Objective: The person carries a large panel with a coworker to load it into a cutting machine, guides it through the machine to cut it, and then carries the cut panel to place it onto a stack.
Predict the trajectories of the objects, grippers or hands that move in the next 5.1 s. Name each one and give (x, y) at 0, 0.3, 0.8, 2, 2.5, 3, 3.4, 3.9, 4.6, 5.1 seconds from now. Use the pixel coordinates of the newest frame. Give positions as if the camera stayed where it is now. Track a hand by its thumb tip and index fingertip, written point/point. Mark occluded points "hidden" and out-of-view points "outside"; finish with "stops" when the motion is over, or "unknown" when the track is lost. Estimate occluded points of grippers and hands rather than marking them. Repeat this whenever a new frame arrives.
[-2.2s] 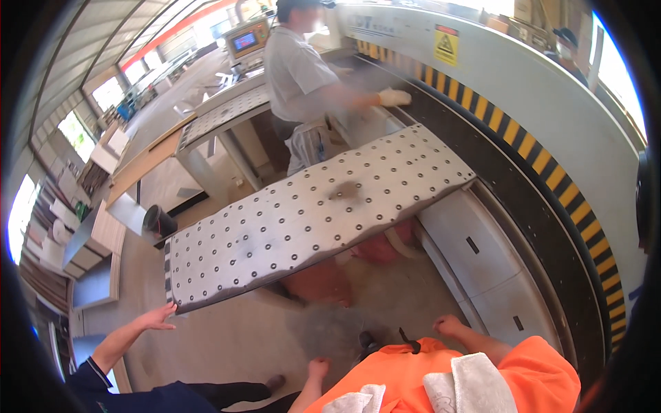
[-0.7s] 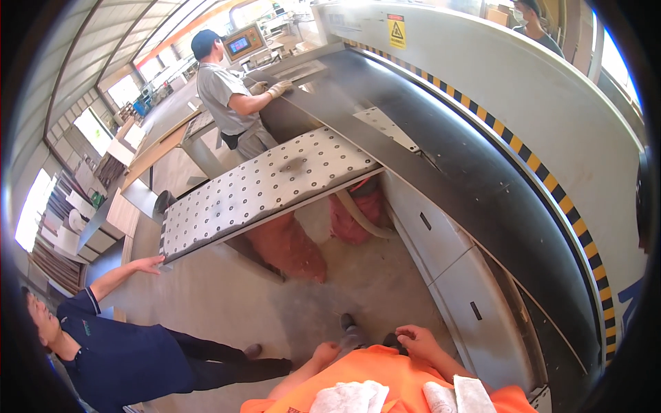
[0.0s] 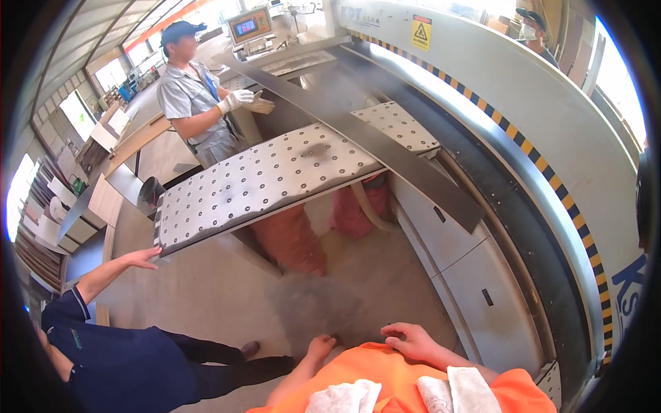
large dark laminated panel: hidden hidden (492, 182) (419, 144) (430, 147) (421, 161) (399, 178) (336, 153) (310, 104) (288, 90)
left hand: (334, 341)/(330, 342) (296, 357)/(294, 358) (299, 345)/(299, 347) (432, 201)/(434, 207) (433, 203)/(432, 209) (409, 232)/(405, 238) (357, 253)/(358, 259) (285, 230)/(286, 248) (257, 169)/(253, 173) (252, 168)/(245, 165)
right hand: (389, 339)/(385, 329) (352, 344)/(352, 335) (412, 324)/(412, 318) (525, 284)/(516, 287) (534, 317)/(524, 319) (525, 339)/(519, 341) (495, 367)/(490, 373) (468, 292)/(459, 301) (385, 148)/(384, 151) (348, 100)/(347, 102)

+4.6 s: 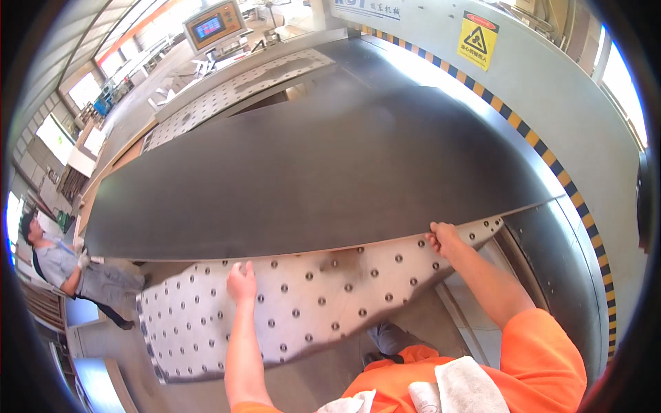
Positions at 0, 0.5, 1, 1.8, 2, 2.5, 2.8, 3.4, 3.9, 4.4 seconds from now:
large dark laminated panel: (325, 181) (274, 123) (213, 123) (213, 123) (213, 123) (213, 123) (213, 123) (214, 111) (237, 105) (249, 110)
left hand: (251, 267)/(245, 270) (244, 271)/(232, 265) (247, 269)/(236, 262) outside outside (130, 315)/(130, 312) (131, 221)/(133, 218) (205, 137)/(207, 130) (225, 109)/(224, 104) (235, 38)/(232, 34)
right hand: (433, 224)/(431, 229) (365, 131)/(363, 136) (267, 153)/(268, 162) (179, 300)/(176, 285) (168, 284)/(172, 275) (161, 289)/(171, 289) (163, 297)/(170, 301) (215, 207)/(220, 208) (334, 114)/(339, 123) (343, 91)/(342, 100)

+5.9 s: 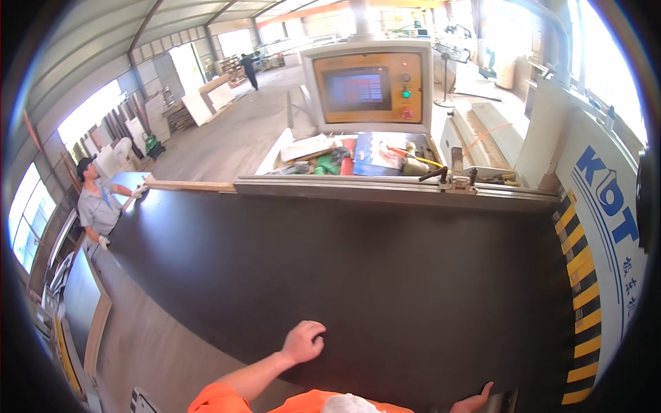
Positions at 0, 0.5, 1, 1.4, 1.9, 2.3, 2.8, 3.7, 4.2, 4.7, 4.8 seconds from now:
large dark laminated panel: (341, 279) (309, 287) (253, 277) (244, 265) (266, 268) (270, 269) (196, 229) (196, 229) (196, 229) (199, 236) (201, 239)
left hand: (321, 337)/(324, 330) (313, 403)/(317, 398) (243, 411)/(245, 410) (235, 397)/(238, 395) (240, 395)/(242, 394) (244, 397)/(246, 396) (223, 389)/(227, 389) (158, 376)/(162, 380) (118, 336)/(121, 339) (106, 308)/(108, 309) (105, 303)/(108, 303)
right hand: (492, 381)/(483, 378) (492, 374)/(483, 367) (421, 378)/(413, 373) (420, 374)/(413, 370) (414, 380)/(407, 376) (412, 379)/(406, 377) (359, 393)/(351, 398) (122, 297)/(124, 299) (119, 259)/(121, 263) (120, 247)/(123, 249) (120, 248)/(123, 250)

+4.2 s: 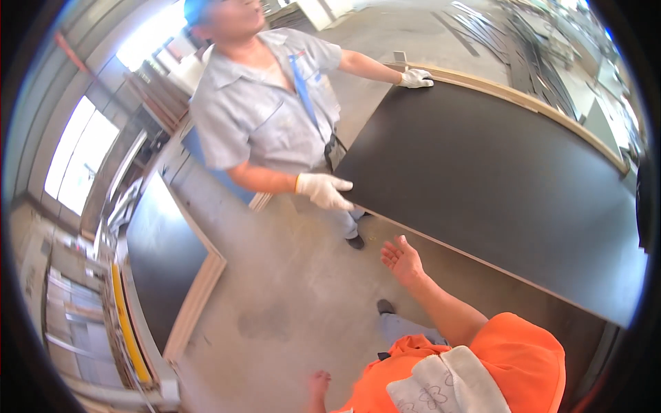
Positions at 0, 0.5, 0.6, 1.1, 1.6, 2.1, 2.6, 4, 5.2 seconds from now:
large dark laminated panel: (496, 176) (518, 187) (522, 193) (517, 253) (478, 379) outside outside hidden hidden
left hand: (328, 373)/(328, 372) (275, 315)/(277, 313) (266, 299)/(268, 296) (281, 268)/(289, 265) (234, 402)/(251, 404) outside outside unknown
right hand: (405, 236)/(396, 239) (382, 197)/(382, 200) (383, 200)/(385, 203) (334, 299)/(334, 297) outside outside outside unknown

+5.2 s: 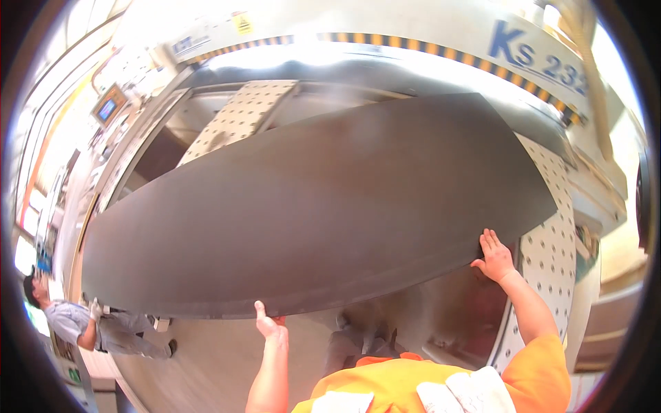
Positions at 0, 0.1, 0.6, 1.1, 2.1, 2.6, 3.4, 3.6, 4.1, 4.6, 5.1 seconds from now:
large dark laminated panel: (315, 212) (296, 197) (251, 163) (223, 140) (170, 147) (165, 136) (140, 187) stops
left hand: (256, 301)/(267, 298) (257, 288)/(270, 287) (260, 227)/(272, 244) (249, 169)/(260, 176) (183, 165)/(189, 168) (160, 163)/(165, 167) (175, 202)/(179, 208) (239, 288)/(248, 296) (274, 398)/(279, 401) (186, 380)/(191, 384) (111, 286)/(111, 285)
right hand: (474, 265)/(485, 236) (468, 241)/(475, 213) (415, 160)/(409, 139) (361, 98)/(351, 86) (267, 83)/(274, 84) (226, 98)/(231, 99) (234, 107)/(235, 106) (224, 127)/(222, 122) (148, 260)/(143, 250) (138, 260)/(145, 258) (140, 266)/(145, 262)

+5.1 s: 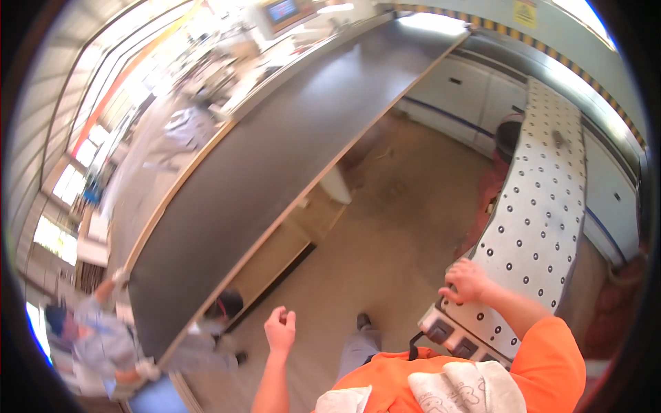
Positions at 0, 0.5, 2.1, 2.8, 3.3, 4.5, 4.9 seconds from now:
large dark laminated panel: (274, 155) (341, 91) (376, 60) (372, 72) (360, 61) (309, 121) (292, 137)
left hand: (296, 315)/(289, 311) (361, 134)/(352, 124) (327, 40)/(320, 36) (326, 38)/(318, 35) (349, 98)/(333, 101) (412, 94)/(396, 95) (379, 122)/(372, 143)
right hand: (443, 291)/(454, 284) (438, 242)/(442, 241) (454, 49)/(452, 56) (458, 50)/(456, 58) (455, 48)/(456, 56) (419, 57)/(415, 50) (359, 86)/(350, 78)

